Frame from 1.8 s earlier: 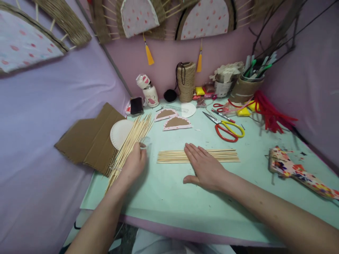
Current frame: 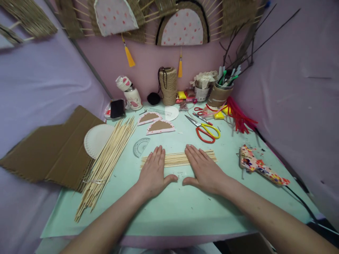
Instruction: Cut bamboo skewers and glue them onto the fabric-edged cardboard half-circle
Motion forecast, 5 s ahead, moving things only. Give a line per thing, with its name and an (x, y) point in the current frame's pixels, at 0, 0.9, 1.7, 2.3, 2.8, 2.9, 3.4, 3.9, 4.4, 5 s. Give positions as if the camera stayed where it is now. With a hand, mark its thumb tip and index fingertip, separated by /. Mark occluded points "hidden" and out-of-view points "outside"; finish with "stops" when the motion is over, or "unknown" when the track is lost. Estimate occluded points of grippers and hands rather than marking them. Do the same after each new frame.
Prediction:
clear plastic protractor: (141, 147) (141, 147) (142, 145) (174, 154) (188, 159) (188, 159) (188, 158) (187, 158) (187, 159) (185, 159)
right hand: (181, 180)/(184, 149) (191, 177)/(194, 147) stops

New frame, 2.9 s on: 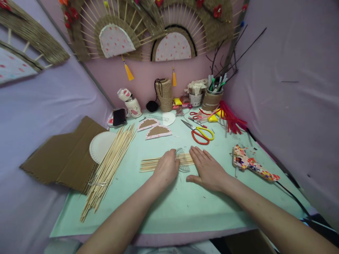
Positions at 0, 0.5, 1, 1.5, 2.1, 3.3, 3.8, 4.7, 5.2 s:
left hand: (176, 159)/(177, 154) (184, 168)/(187, 157) (182, 168)/(186, 158) (183, 167)/(185, 157) (185, 170)/(185, 158) (181, 170)/(181, 159) stops

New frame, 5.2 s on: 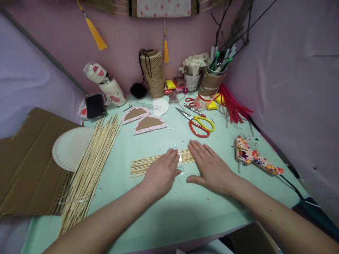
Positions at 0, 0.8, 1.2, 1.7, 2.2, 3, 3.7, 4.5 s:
left hand: (179, 169)/(180, 156) (179, 169)/(180, 156) (179, 169)/(180, 158) (179, 170)/(181, 158) (177, 166)/(181, 158) (177, 166)/(181, 157) (175, 166)/(181, 158) (172, 165)/(179, 157)

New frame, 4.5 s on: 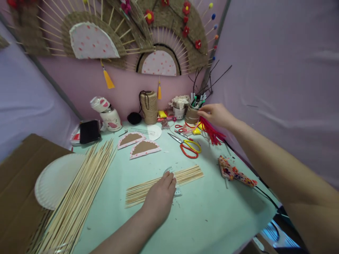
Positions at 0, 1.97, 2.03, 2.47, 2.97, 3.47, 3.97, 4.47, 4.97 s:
right hand: (199, 113)/(198, 115) (194, 124)/(191, 123) (194, 123)/(191, 122) (197, 113)/(195, 114) unknown

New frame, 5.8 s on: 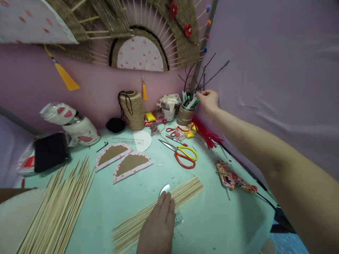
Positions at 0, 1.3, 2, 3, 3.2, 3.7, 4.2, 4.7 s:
white marker with red band: hidden hidden hidden (187, 105) (184, 121) (161, 159) (166, 162) (179, 173)
thin black pen: hidden (197, 91) (169, 132) stops
right hand: (197, 93)/(198, 96) (205, 77)/(204, 81) (174, 118)/(176, 115) (201, 96)/(199, 98) (190, 115)/(190, 118) (172, 146)/(169, 148) (160, 153)/(163, 155) (169, 160)/(169, 167)

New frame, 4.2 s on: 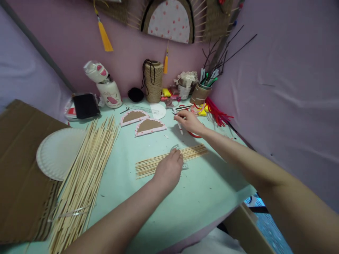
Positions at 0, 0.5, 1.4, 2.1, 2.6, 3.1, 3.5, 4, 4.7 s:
white marker with red band: (179, 124) (190, 132) (192, 133) (238, 161) (208, 164) (191, 148) (189, 146) (188, 147) (193, 145)
right hand: (176, 115)/(177, 119) (183, 121)/(182, 127) (186, 133)/(180, 126) (219, 151)/(215, 153) (201, 161)/(199, 159) (192, 144)/(185, 131) (187, 143)/(182, 132) (187, 143)/(182, 131) (189, 141)/(186, 131)

